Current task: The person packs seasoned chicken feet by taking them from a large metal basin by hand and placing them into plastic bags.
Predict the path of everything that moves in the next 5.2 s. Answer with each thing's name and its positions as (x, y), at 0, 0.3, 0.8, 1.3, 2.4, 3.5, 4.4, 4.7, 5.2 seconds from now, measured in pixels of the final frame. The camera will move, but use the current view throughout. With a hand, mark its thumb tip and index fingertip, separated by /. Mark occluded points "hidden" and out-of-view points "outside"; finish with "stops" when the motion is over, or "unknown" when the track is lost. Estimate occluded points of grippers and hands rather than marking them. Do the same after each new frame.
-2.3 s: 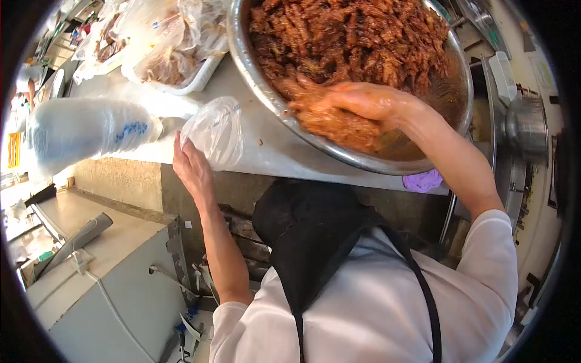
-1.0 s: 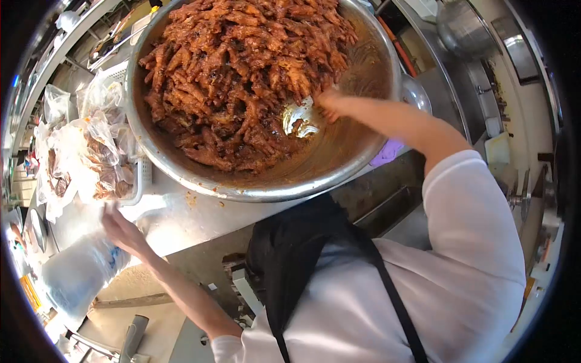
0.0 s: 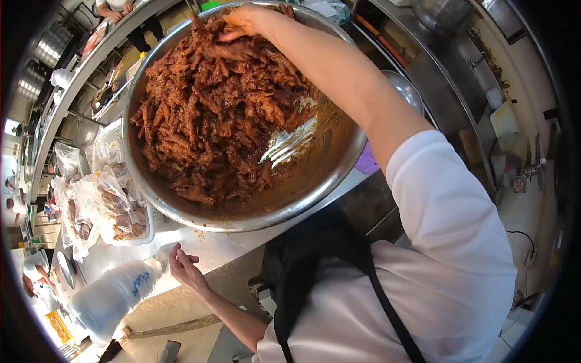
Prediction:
clear plastic bag: hidden hidden hidden hidden (199, 247) (196, 269) (172, 263) (134, 240) (121, 193)
handful of seasoned chicken feet: hidden hidden hidden hidden hidden (307, 153) (178, 265) (151, 264) (127, 205)
left hand: (178, 252)/(177, 245) (131, 299)/(126, 289) (87, 322)/(80, 328) unknown
right hand: (225, 14)/(225, 18) (244, 4)/(244, 7) (399, 36)/(397, 35) (312, 121)/(303, 118) (285, 150)/(275, 149) (310, 159)/(300, 151) (165, 261)/(170, 269) (138, 197)/(143, 199) (255, 163)/(239, 163)

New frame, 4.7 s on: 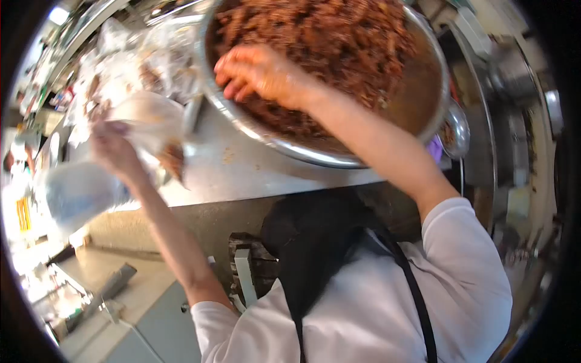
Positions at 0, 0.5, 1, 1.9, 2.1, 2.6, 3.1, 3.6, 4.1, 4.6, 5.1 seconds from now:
clear plastic bag: (156, 132) (165, 80) (160, 82) (160, 82) (160, 82) (160, 82) (160, 82) (160, 82) (160, 82) (160, 82) hidden
clear plastic bag: hidden hidden hidden (211, 213) (229, 193) (221, 170) (212, 187) (204, 183) (202, 176) (191, 163) (126, 69)
handful of seasoned chicken feet: (171, 160) (170, 90) hidden hidden hidden hidden hidden hidden hidden hidden hidden
handful of seasoned chicken feet: hidden hidden hidden hidden hidden hidden hidden (336, 126) (342, 140) (188, 173) (151, 77)
left hand: (105, 122)/(109, 111) (188, 95)/(184, 91) (62, 217)/(57, 228) (194, 181)/(207, 180) (194, 172)/(202, 179) (202, 175)/(183, 173) (203, 190)/(201, 190) (191, 185)/(194, 184) (185, 186)/(181, 180) (169, 189)/(162, 179) (104, 62)/(107, 57)
right hand: (223, 65)/(220, 74) (329, 109)/(314, 101) (386, 105)/(383, 106) (375, 85)/(378, 84) (361, 92)/(363, 94) (355, 96)/(366, 98) (349, 118)/(356, 113) (330, 134)/(336, 121) (320, 139)/(325, 138) (178, 162)/(181, 170) (308, 61)/(305, 62)

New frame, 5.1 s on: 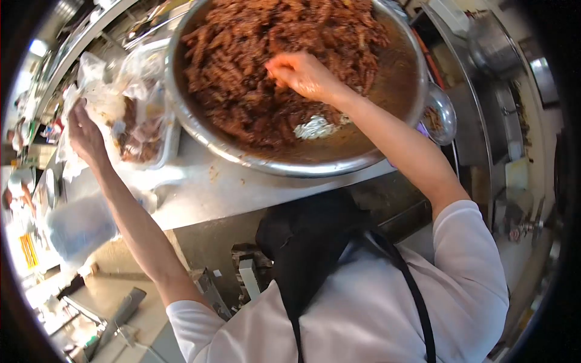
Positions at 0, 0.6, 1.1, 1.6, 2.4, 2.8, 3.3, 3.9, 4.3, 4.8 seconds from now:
clear plastic bag: (104, 104) (126, 111) (126, 111) (126, 111) (126, 111) (126, 111) (126, 111) hidden hidden hidden
clear plastic bag: hidden hidden hidden (79, 284) (213, 184) (190, 220) (185, 191) (149, 188) (130, 113) (132, 113)
handful of seasoned chicken feet: hidden hidden hidden (318, 138) (335, 133) (364, 104) (258, 142) (170, 206) hidden hidden
left hand: (79, 107)/(82, 100) (82, 155)/(77, 141) (51, 260)/(47, 265) (59, 305)/(56, 303) (205, 192)/(189, 187) (171, 224)/(170, 225) (167, 207)/(161, 206) (108, 183)/(111, 172) (140, 107)/(132, 99) (68, 231)/(63, 236)
right hand: (272, 74)/(270, 75) (311, 142)/(296, 137) (343, 113)/(344, 109) (318, 147)/(301, 134) (332, 142)/(323, 134) (363, 116)/(355, 109) (241, 148)/(247, 147) (149, 163)/(150, 161) (340, 95)/(335, 92) (338, 123)/(340, 119)

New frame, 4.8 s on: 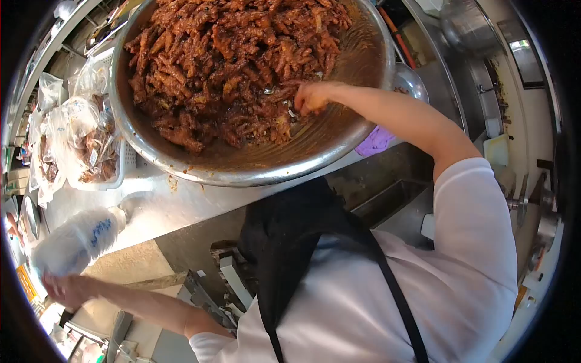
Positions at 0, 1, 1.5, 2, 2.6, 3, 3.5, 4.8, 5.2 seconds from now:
clear plastic bag: hidden (86, 298) (165, 194) (161, 204) (128, 213) (92, 186) (89, 108) (92, 120) (92, 120)
handful of seasoned chicken feet: hidden hidden (268, 143) (299, 118) (143, 212) (112, 220) hidden hidden hidden
left hand: (48, 270)/(46, 275) (62, 321)/(52, 314) (127, 195)/(118, 203) (146, 216)/(146, 221) (125, 235)/(119, 226) (49, 189)/(50, 174) (102, 101)/(96, 92) unknown
right hand: (296, 115)/(298, 110) (284, 119)/(275, 107) (263, 152)/(259, 136) (294, 133)/(292, 112) (122, 208)/(128, 215) (117, 140)/(117, 138) (258, 117)/(242, 107) unknown

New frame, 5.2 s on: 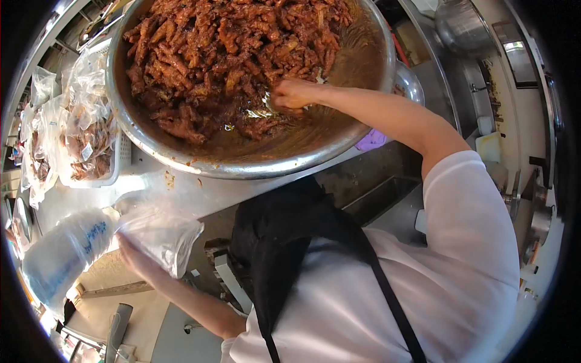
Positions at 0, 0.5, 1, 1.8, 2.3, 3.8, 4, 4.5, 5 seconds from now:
clear plastic bag: (163, 236) (164, 187) (153, 206) (103, 196) (79, 126) (62, 127) stops
clear plastic bag: hidden hidden hidden hidden hidden hidden (130, 242) (169, 195) (158, 211)
handful of seasoned chicken feet: (287, 105) (316, 99) (286, 133) (125, 220) hidden hidden hidden hidden hidden
handful of seasoned chicken feet: hidden hidden hidden hidden hidden hidden (242, 136) (316, 94) (249, 124)
left hand: (116, 230)/(119, 224) (164, 206)/(143, 202) (137, 216)/(137, 213) (56, 213)/(56, 200) (81, 138)/(75, 129) unknown
right hand: (278, 111)/(278, 109) (306, 106)/(309, 102) (273, 135)/(278, 128) (136, 139)/(141, 143) (319, 94)/(312, 95) unknown

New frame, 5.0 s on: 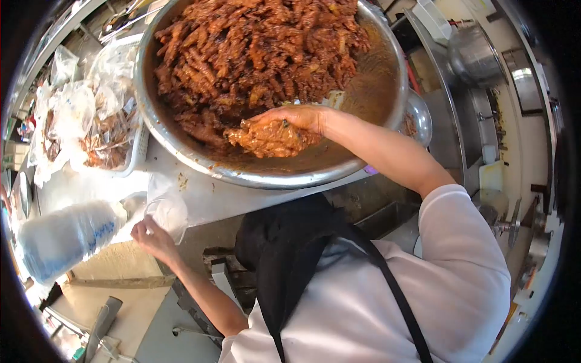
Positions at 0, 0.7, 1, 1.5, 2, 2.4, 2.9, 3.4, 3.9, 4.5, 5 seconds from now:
clear plastic bag: (167, 211) (160, 224) (148, 219) (158, 196) (135, 199) (80, 85) (98, 108) stops
clear plastic bag: hidden hidden hidden hidden hidden hidden hidden hidden hidden (174, 214) (167, 194)
handful of seasoned chicken feet: (271, 138) (316, 117) (316, 136) (224, 149) (131, 206) (82, 110) hidden hidden hidden hidden hidden
left hand: (148, 218)/(148, 220) (146, 232)/(148, 236) (136, 234)/(134, 231) (134, 224)/(128, 219) (99, 224)/(97, 211) (41, 82)/(45, 79) (81, 94)/(77, 86) (32, 253)/(29, 260) unknown
right hand: (260, 123)/(250, 127) (311, 131)/(303, 117) (308, 143)/(310, 135) (201, 146)/(205, 155) (120, 195)/(124, 195) (227, 68)/(221, 69) (212, 126)/(216, 119) (307, 124)/(297, 123) (274, 126)/(268, 121) (301, 121)/(298, 112) (299, 114)/(297, 103)

